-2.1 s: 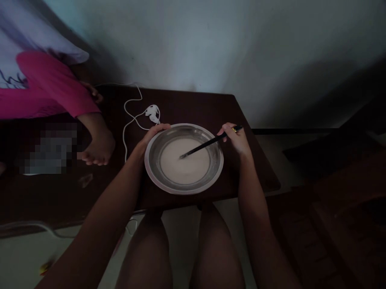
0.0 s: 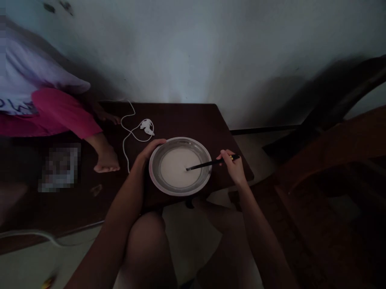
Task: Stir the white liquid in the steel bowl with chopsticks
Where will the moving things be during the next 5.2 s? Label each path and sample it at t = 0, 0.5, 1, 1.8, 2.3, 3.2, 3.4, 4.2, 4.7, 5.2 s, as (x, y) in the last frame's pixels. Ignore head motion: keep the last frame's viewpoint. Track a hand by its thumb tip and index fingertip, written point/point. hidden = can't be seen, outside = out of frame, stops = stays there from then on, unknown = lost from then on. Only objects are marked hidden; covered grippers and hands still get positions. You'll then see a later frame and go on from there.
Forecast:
pair of black chopsticks: (213, 163) (209, 172) (208, 166) (215, 164) (210, 171) (215, 161) (204, 168) (206, 160) (212, 162) (201, 167)
right hand: (220, 152)/(216, 161) (218, 160)/(214, 168) (219, 155)/(215, 163) (222, 151)/(217, 162) (219, 152)/(216, 163) (222, 147)/(218, 158) (214, 152)/(211, 162) (216, 149)/(212, 158) (219, 147)/(215, 158) (211, 152)/(208, 161)

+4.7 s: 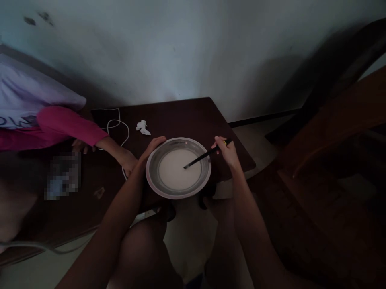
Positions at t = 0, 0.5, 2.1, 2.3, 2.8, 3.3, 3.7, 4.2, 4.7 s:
pair of black chopsticks: (208, 153) (197, 159) (198, 156) (211, 154) (199, 158) (199, 151) (205, 149) (204, 155) (195, 154)
right hand: (212, 137)/(211, 149) (204, 143)/(204, 153) (208, 139)/(206, 150) (214, 135)/(212, 148) (209, 138)/(207, 149) (207, 138)/(206, 149) (210, 136)/(208, 147) (210, 137)/(208, 149) (205, 139)/(204, 149)

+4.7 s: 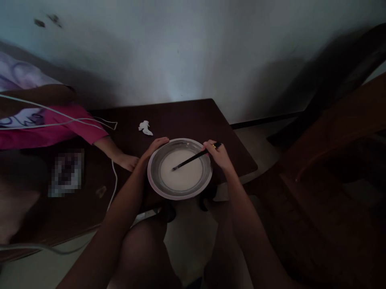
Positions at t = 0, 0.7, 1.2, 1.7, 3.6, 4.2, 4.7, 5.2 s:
pair of black chopsticks: (197, 156) (199, 160) (197, 153) (210, 151) (202, 155) (201, 161) (200, 154) (209, 158)

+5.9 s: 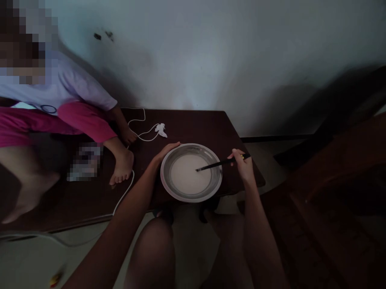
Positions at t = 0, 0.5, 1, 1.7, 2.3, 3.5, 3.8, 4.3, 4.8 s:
pair of black chopsticks: (223, 162) (217, 168) (211, 162) (212, 168) (222, 166) (219, 155) (211, 162) (212, 155) (222, 162)
right hand: (232, 149)/(227, 160) (226, 154)/(223, 163) (223, 153)/(220, 161) (224, 155)/(221, 164) (229, 151)/(226, 162) (229, 142)/(227, 151) (220, 150)/(219, 158) (218, 143)/(217, 152) (230, 155)/(226, 163)

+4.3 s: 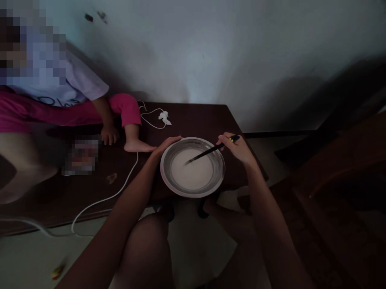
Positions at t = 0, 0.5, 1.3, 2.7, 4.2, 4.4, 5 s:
pair of black chopsticks: (213, 149) (224, 156) (224, 154) (211, 161) (214, 164) (228, 155) (213, 160)
right hand: (220, 136)/(219, 146) (232, 148)/(227, 157) (235, 142)/(229, 152) (224, 145)/(222, 155) (227, 148)/(224, 158) (237, 142)/(232, 152) (227, 148)/(224, 155)

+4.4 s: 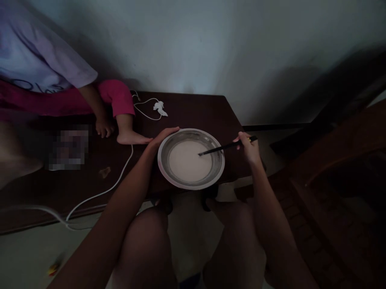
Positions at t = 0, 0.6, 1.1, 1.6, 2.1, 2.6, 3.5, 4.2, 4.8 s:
pair of black chopsticks: (228, 146) (213, 151) (226, 143) (219, 153) (214, 146) (228, 147) (214, 151) (215, 152) (226, 145)
right hand: (238, 132)/(232, 143) (227, 138)/(223, 146) (236, 131)/(231, 142) (229, 137)/(226, 147) (228, 136)/(225, 145) (237, 133)/(232, 144) (228, 140)/(224, 148) (228, 137)/(223, 147) (236, 130)/(230, 142)

